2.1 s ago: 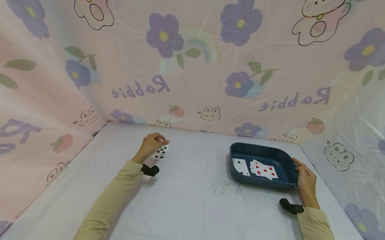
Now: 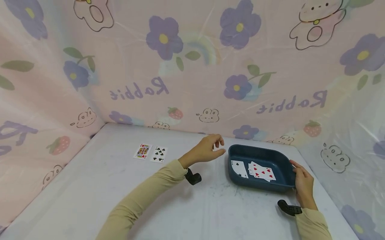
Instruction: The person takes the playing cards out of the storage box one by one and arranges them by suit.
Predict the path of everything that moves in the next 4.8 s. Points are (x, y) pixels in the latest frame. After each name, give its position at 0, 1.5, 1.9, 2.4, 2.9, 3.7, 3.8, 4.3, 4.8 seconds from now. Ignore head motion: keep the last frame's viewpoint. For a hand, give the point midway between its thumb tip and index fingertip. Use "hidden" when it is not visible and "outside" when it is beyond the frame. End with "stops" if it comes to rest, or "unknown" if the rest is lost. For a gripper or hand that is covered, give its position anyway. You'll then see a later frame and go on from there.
left hand: (226, 149) (259, 161) (263, 167) (265, 170) (263, 174) stops

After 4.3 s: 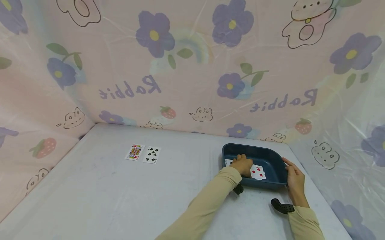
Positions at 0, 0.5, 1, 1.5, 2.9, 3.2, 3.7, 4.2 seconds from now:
five of hearts playing card: (255, 171) (256, 172) (259, 173) (260, 170) (255, 156) (253, 153) (247, 148) (237, 146)
left hand: (254, 175) (255, 173) (257, 169) (258, 165) (250, 155) (248, 152) (242, 148) (233, 145)

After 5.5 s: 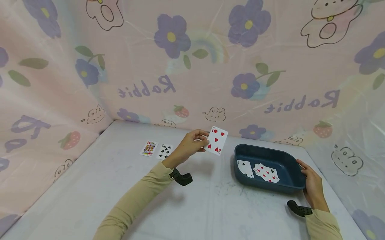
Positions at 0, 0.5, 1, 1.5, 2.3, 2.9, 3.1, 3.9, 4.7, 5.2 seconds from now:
five of hearts playing card: (216, 140) (202, 139) (184, 139) (166, 143) (147, 152) (139, 161) (138, 164) (136, 167) stops
left hand: (211, 140) (196, 139) (177, 139) (159, 145) (139, 155) (132, 163) (131, 165) (128, 170) (130, 165) (142, 155)

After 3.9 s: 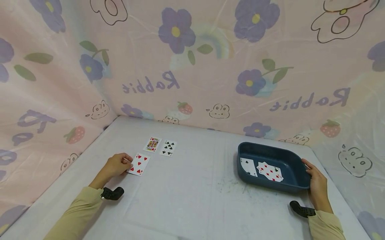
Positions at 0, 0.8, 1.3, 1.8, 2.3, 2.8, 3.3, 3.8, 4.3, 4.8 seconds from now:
left hand: (132, 166) (134, 161) (146, 152) unknown

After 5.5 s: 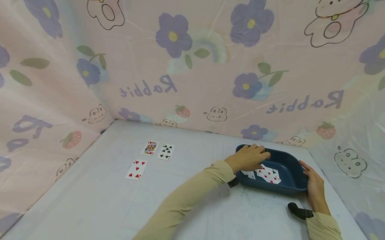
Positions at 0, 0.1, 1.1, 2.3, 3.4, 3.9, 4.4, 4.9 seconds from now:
six of diamonds playing card: (268, 175) (268, 175) (270, 177) (269, 177) (266, 175) (270, 171) (271, 164) (269, 160)
left hand: (269, 165) (269, 166) (271, 173) (270, 176) (267, 168) (269, 167) (268, 160) (265, 157)

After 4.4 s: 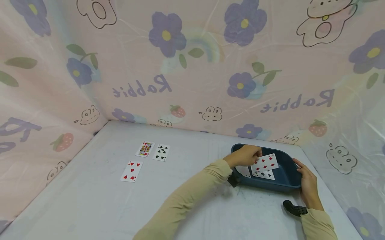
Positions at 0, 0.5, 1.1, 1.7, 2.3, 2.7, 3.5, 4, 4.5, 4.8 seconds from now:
six of diamonds playing card: (266, 163) (264, 158) (258, 154) (241, 150) (222, 146) (212, 144) (196, 144) (187, 149) (181, 155) (179, 156)
left hand: (263, 159) (260, 156) (253, 153) (236, 151) (217, 147) (206, 146) (192, 147) (183, 151) (178, 157) (175, 157)

